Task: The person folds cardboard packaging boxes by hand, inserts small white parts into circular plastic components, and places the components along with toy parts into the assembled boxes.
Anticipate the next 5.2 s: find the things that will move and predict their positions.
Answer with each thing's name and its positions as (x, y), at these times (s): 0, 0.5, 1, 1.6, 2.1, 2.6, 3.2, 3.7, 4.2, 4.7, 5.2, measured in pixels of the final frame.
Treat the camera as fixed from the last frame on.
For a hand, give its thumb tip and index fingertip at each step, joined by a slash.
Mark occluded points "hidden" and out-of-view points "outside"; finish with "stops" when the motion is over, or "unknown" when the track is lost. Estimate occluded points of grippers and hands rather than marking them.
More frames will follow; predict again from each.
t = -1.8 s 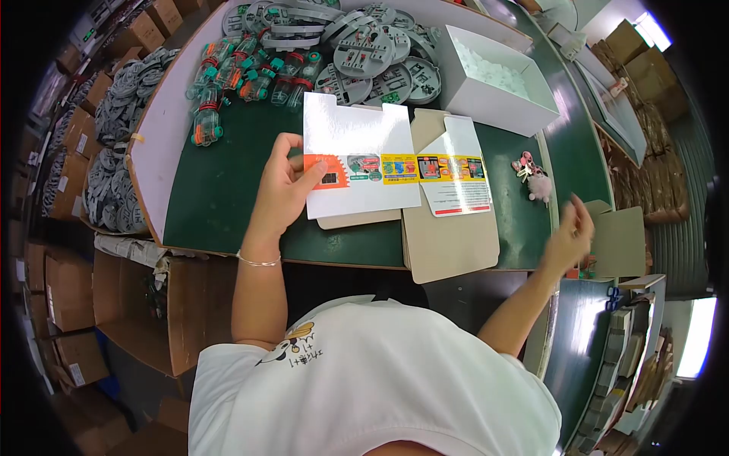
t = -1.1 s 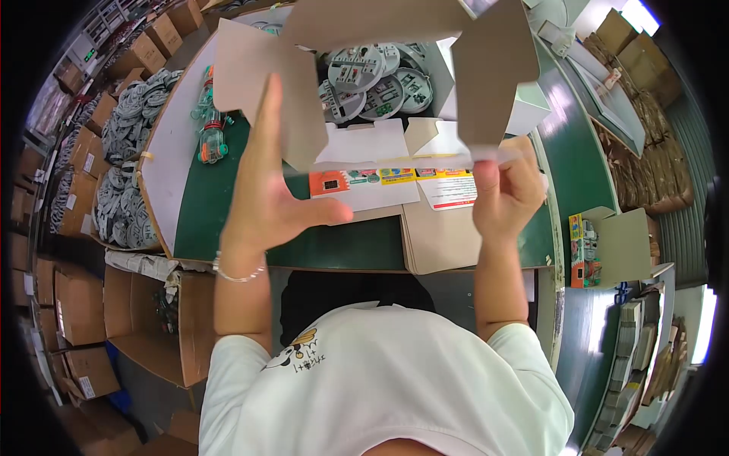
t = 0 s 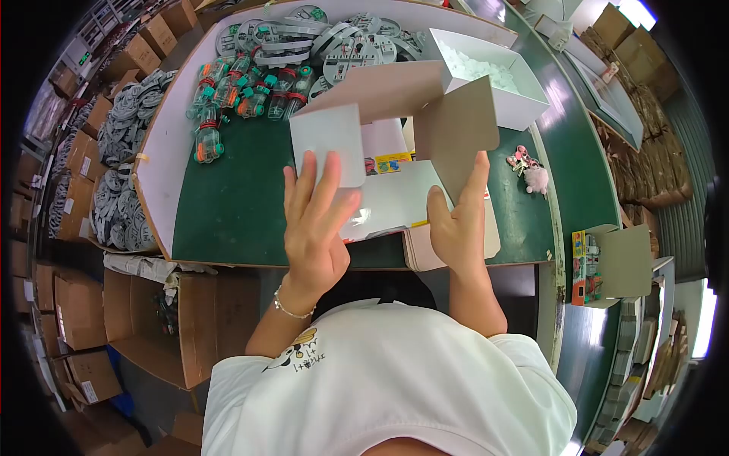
printed cardboard toy box: (393, 154) (363, 169) (358, 181) (359, 187) (402, 83) (391, 131) (395, 131) (393, 126) (386, 113) stops
round gray plastic base: hidden hidden hidden hidden hidden hidden hidden (272, 50) (281, 58) (230, 88) (332, 110)
small white plastic part: hidden hidden hidden hidden hidden hidden hidden hidden hidden (491, 39) (374, 98)
left hand: (325, 211)/(347, 178) (320, 217)/(324, 175) (314, 219)/(324, 156) (342, 239)/(341, 157) (407, 195)/(299, 100) (360, 196)/(353, 177) (364, 193)/(353, 188) (312, 106)/(301, 87) (273, 75)/(268, 72) (195, 128)/(206, 120) (317, 180)/(303, 162)
right hand: (437, 188)/(462, 143) (421, 171)/(418, 124) (395, 196)/(386, 157) (367, 167)/(377, 152) (391, 180)/(443, 99) (401, 195)/(396, 188) (394, 193)/(388, 188) (386, 178)/(381, 162) (469, 84)/(472, 80) (488, 45)/(496, 39) (390, 123)/(381, 84)

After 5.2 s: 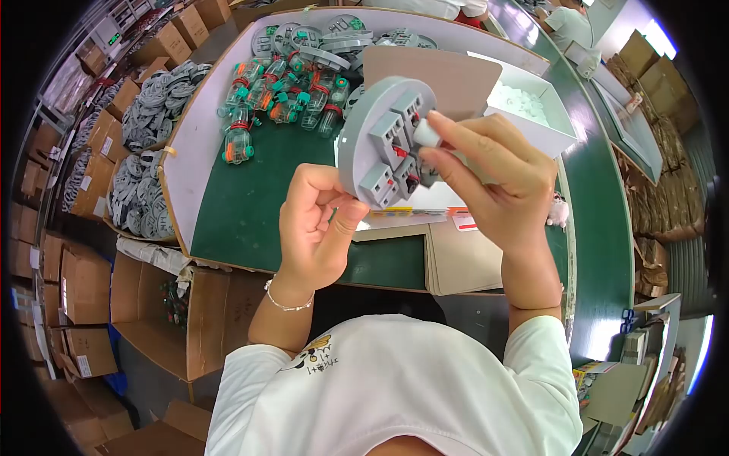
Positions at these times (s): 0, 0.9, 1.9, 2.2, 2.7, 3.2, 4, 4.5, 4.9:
printed cardboard toy box: (439, 142) (439, 142) (439, 142) (432, 150) (549, 152) (617, 259) (626, 300) stops
printed cardboard toy box: (433, 234) (433, 234) (433, 234) (433, 234) (433, 234) (427, 201) (429, 181) (434, 158) (448, 166)
round gray plastic base: (387, 142) (421, 182) (390, 160) (390, 160) hidden hidden hidden hidden hidden
small white plastic part: (426, 133) (423, 177) (405, 170) (400, 169) hidden hidden hidden hidden hidden
clear toy with teal and orange parts: (317, 100) (311, 104) (459, 145) (454, 162) (535, 168) (602, 263) hidden hidden hidden
left hand: (361, 207)/(347, 185) (315, 120)/(310, 112) (457, 182)/(469, 165) (460, 219)/(461, 198) (358, 178)/(335, 159) (361, 195)/(335, 171) (367, 240)/(377, 174) (369, 184)/(336, 132) (350, 213)/(353, 163)
right hand: (435, 157)/(434, 119) (449, 182)/(439, 148) (502, 177)/(511, 161) (476, 190)/(471, 186) (567, 220)/(558, 225) (599, 288)/(598, 295) (489, 173)/(497, 179) (503, 203)/(529, 175) (499, 212)/(529, 173)

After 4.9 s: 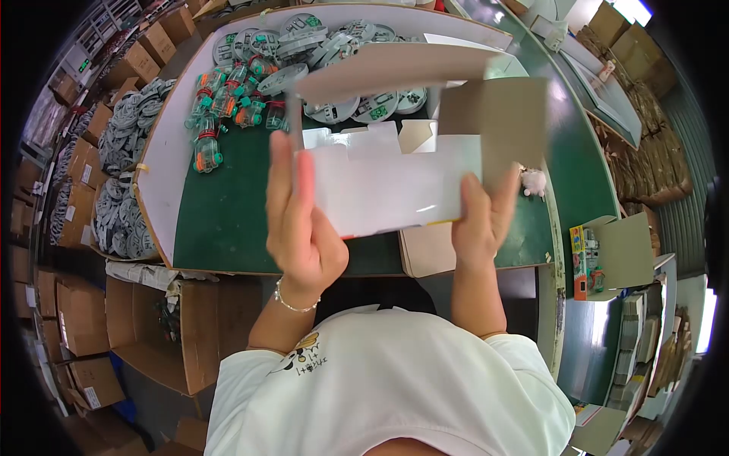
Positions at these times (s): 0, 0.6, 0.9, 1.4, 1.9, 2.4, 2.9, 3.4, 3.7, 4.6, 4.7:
printed cardboard toy box: (404, 142) (387, 165) (383, 167) (383, 172) (383, 183) (380, 186) (384, 99) (383, 138) (382, 139) (373, 122) (373, 122)
left hand: (305, 200)/(299, 149) (365, 223)/(363, 184) (372, 226)/(365, 181) (347, 183)/(312, 108) (345, 220)/(345, 167) (365, 248)/(373, 159) (406, 211)/(304, 123) (361, 210)/(354, 195) (361, 209)/(348, 202) (286, 108)/(277, 87) (279, 88)/(271, 75)
right hand: (463, 182)/(491, 139) (445, 204)/(456, 141) (448, 195)/(439, 139) (429, 167)/(423, 118) (387, 180)/(399, 156) (397, 174)/(398, 157) (391, 200)/(455, 111) (393, 210)/(384, 198) (427, 201)/(421, 197) (395, 163)/(388, 147) (454, 83)/(455, 72)

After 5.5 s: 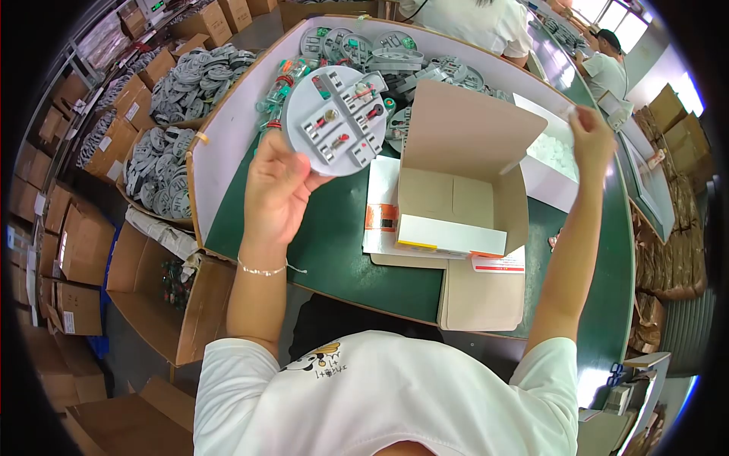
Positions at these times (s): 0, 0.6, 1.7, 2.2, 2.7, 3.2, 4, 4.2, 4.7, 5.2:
printed cardboard toy box: (461, 182) (461, 182) (461, 182) (471, 187) (475, 191) (614, 275) (615, 355) stops
printed cardboard toy box: (450, 262) (450, 262) (450, 262) (450, 262) (450, 262) (450, 262) (450, 232) (449, 214) (455, 189) (452, 214)
round gray plastic base: (335, 121) (434, 178) (436, 199) (436, 199) (436, 199) hidden hidden hidden hidden hidden
small white plastic part: (568, 113) (457, 203) (431, 191) (431, 191) hidden hidden hidden hidden hidden hidden
clear toy with teal and orange parts: (274, 139) (274, 139) (281, 132) (484, 213) (501, 229) (599, 290) hidden hidden hidden hidden
left hand: (304, 151)/(297, 157) (423, 255)/(407, 242) (285, 132)/(260, 112) (492, 238)/(501, 221) (485, 264)/(491, 229) (401, 236)/(370, 195) (398, 246)/(397, 189) (383, 261)/(395, 198) (400, 223)/(376, 168) (407, 257)/(443, 234)
right hand: (572, 114)/(578, 108) (450, 233)/(472, 195) (432, 215)/(465, 167) (511, 239)/(513, 223) (508, 227)/(508, 241) (600, 324)/(593, 328) (504, 236)/(505, 227) (507, 224)/(510, 225) (528, 267)/(557, 247) (500, 266)/(541, 220)

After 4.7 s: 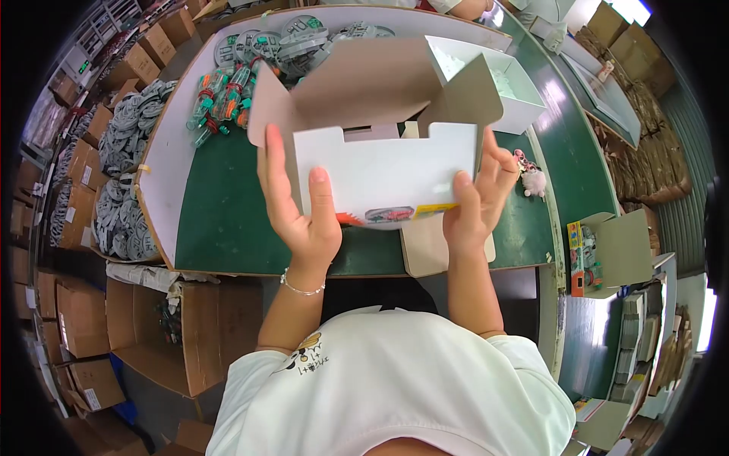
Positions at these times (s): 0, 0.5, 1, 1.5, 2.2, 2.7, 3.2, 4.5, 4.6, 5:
printed cardboard toy box: (382, 137) (391, 163) (382, 169) (386, 180) (399, 111) (396, 136) (385, 142) (384, 128) stops
left hand: (311, 174)/(273, 131) (340, 209)/(363, 173) (345, 202)/(335, 144) (344, 216)/(343, 160) (407, 201)/(297, 91) (370, 213)/(351, 176) (361, 213)/(352, 203) (294, 64)/(289, 60) (293, 61)/(287, 60) (302, 61)/(293, 60)
right hand: (465, 180)/(490, 150) (445, 194)/(472, 135) (430, 159)/(427, 113) (393, 171)/(398, 152) (426, 181)/(473, 112) (385, 213)/(376, 189) (432, 209)/(425, 204) (468, 95)/(468, 88) (465, 98)/(466, 90) (468, 95)/(473, 91)

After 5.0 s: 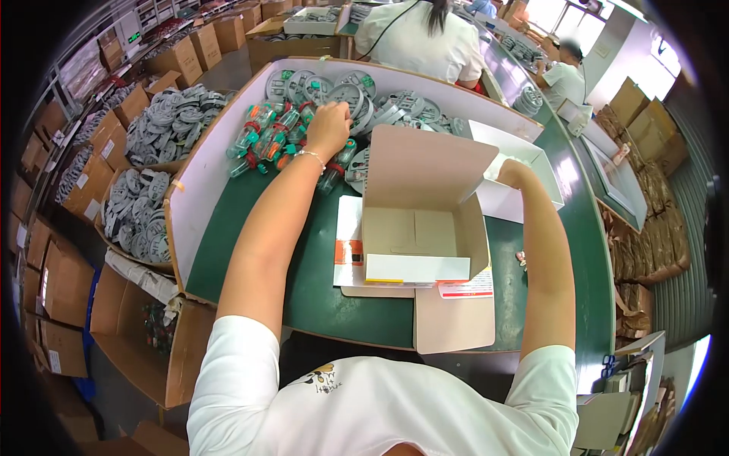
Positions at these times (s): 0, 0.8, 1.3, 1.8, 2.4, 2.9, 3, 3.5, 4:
round gray plastic base: (347, 107) (314, 174) (386, 221) (420, 235) (391, 245) (396, 238) stops
small white plastic part: hidden hidden (457, 225) (445, 245) (389, 241) (394, 235) stops
clear toy with teal and orange parts: (330, 179) (330, 179) (330, 179) (330, 179) (323, 156) (328, 156) (321, 160) (448, 232) (442, 232)
left hand: (352, 121)/(344, 118) (269, 203)/(275, 199) (378, 284)/(364, 276) (407, 293)/(395, 287) (327, 186)/(336, 177) (332, 174)/(330, 158) (320, 159)/(307, 144) (448, 266)/(455, 257) (454, 293)/(448, 261)
right hand: (495, 184)/(500, 179) (501, 185)/(500, 181) (449, 234)/(461, 212) (429, 302)/(449, 212) (386, 277)/(401, 215) (399, 252)/(424, 200) (454, 248)/(487, 210) (491, 248)/(472, 231) (479, 241)/(462, 246)

